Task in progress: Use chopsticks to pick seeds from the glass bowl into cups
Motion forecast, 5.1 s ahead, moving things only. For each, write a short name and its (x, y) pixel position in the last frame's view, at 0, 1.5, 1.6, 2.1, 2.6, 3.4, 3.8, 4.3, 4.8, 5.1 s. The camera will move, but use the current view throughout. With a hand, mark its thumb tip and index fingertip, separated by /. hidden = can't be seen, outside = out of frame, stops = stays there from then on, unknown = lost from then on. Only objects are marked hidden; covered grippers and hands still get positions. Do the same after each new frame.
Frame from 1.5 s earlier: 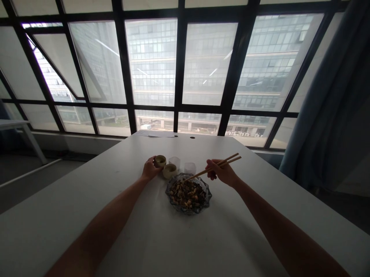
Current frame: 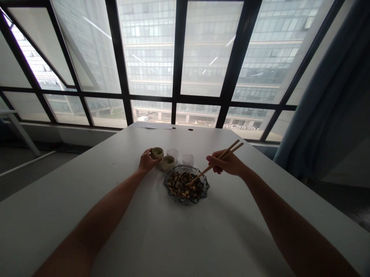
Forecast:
wooden chopsticks: (215, 163) (223, 152) (224, 151) (181, 142) (189, 140) (216, 160) (217, 160) (217, 160) (218, 158) (215, 161)
right hand: (206, 157)/(210, 166) (223, 142)/(222, 150) (223, 141)/(221, 149) (174, 135)/(176, 144) (183, 134)/(183, 144) (203, 159)/(211, 168) (203, 159)/(211, 167) (204, 160)/(213, 167) (204, 156)/(212, 165) (201, 164)/(211, 169)

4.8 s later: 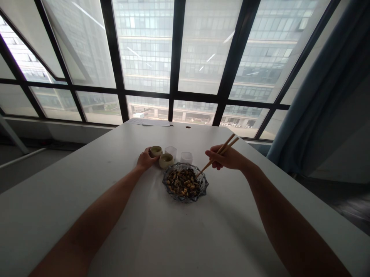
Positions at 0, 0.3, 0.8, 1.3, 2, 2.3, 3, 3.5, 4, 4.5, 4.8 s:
wooden chopsticks: (217, 155) (215, 159) (215, 158) (220, 150) (221, 146) (189, 135) (175, 143) (211, 152) (209, 157) (217, 151) (217, 152)
left hand: (159, 156)/(152, 148) (159, 156)/(152, 148) (159, 156)/(152, 148) (158, 155)/(151, 147) (156, 154)/(149, 144) (158, 155)/(151, 144) (159, 155)/(152, 145) (160, 155)/(152, 147) (159, 153)/(152, 147) (166, 162)/(162, 154) (166, 165)/(164, 153)
right hand: (204, 154)/(211, 163) (200, 161)/(211, 167) (203, 158)/(211, 164) (217, 143)/(216, 151) (219, 137)/(217, 145) (186, 126)/(186, 136) (168, 139)/(172, 146) (202, 144)/(204, 155) (199, 155)/(204, 162) (212, 142)/(211, 152) (213, 141)/(212, 151)

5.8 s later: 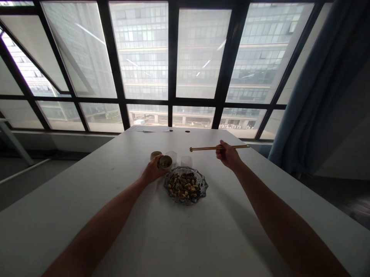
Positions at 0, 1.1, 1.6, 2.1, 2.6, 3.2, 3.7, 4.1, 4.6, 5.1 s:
wooden chopsticks: (220, 148) (208, 157) (208, 157) (214, 151) (219, 146) (215, 153) (214, 157) (217, 152) (223, 144) (224, 145)
left hand: (167, 170)/(163, 156) (168, 170)/(165, 156) (158, 158)/(158, 154) unknown
right hand: (218, 137)/(219, 146) (196, 154)/(200, 163) (198, 154)/(202, 163) (211, 141)/(211, 151) (218, 135)/(218, 145) (210, 145)/(209, 155) (206, 150)/(210, 159) (213, 143)/(213, 153) (225, 133)/(222, 143) (225, 134)/(222, 144)

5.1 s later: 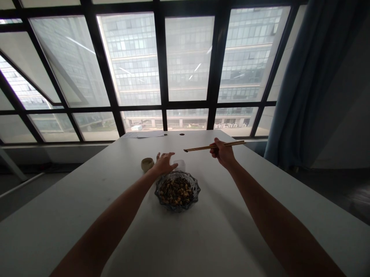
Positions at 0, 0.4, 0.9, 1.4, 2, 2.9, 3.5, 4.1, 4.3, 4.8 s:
wooden chopsticks: (214, 146) (214, 147) (207, 151) (198, 159) (195, 162) (192, 164) stops
left hand: (176, 164)/(175, 154) (181, 169)/(181, 154) (181, 169)/(178, 154) (170, 171)/(169, 170) (162, 179)/(161, 176) (162, 177)/(161, 177) (160, 176)/(160, 177) unknown
right hand: (214, 135)/(212, 145) (212, 136)/(211, 146) (203, 144)/(201, 153) (191, 150)/(193, 162) (185, 157)/(189, 165) (181, 161)/(186, 169) (182, 159)/(189, 168) (181, 159)/(189, 168) (180, 162)/(187, 170) (183, 159)/(188, 168)

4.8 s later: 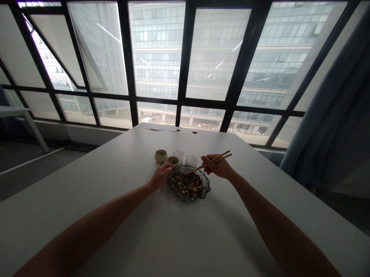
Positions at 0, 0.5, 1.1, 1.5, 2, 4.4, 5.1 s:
wooden chopsticks: (209, 163) (215, 161) (218, 159) (229, 149) (228, 150) (210, 163) (209, 163)
left hand: (171, 168)/(173, 170) (163, 160)/(163, 158) (165, 161)/(157, 147) (161, 159)/(156, 146) (164, 157)/(156, 148) (171, 168)/(169, 156) (171, 168)/(170, 154)
right hand: (201, 156)/(204, 166) (214, 150)/(215, 159) (218, 148)/(219, 157) (232, 138)/(227, 149) (230, 138)/(225, 149) (197, 160)/(202, 169) (199, 158)/(203, 167)

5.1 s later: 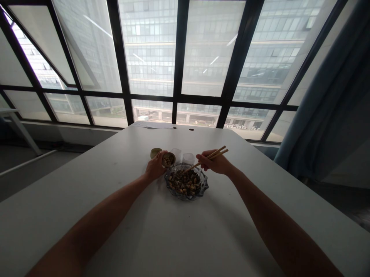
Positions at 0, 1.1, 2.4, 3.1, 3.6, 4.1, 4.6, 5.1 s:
wooden chopsticks: (206, 160) (208, 153) (204, 160) (208, 158) (214, 156) (214, 157) (214, 155) (216, 152)
right hand: (195, 156)/(200, 165) (206, 144)/(205, 153) (191, 160)/(197, 168) (200, 151)/(202, 160) (213, 145)/(210, 155) (210, 148)/(209, 157) (213, 144)/(211, 154) (215, 141)/(214, 152)

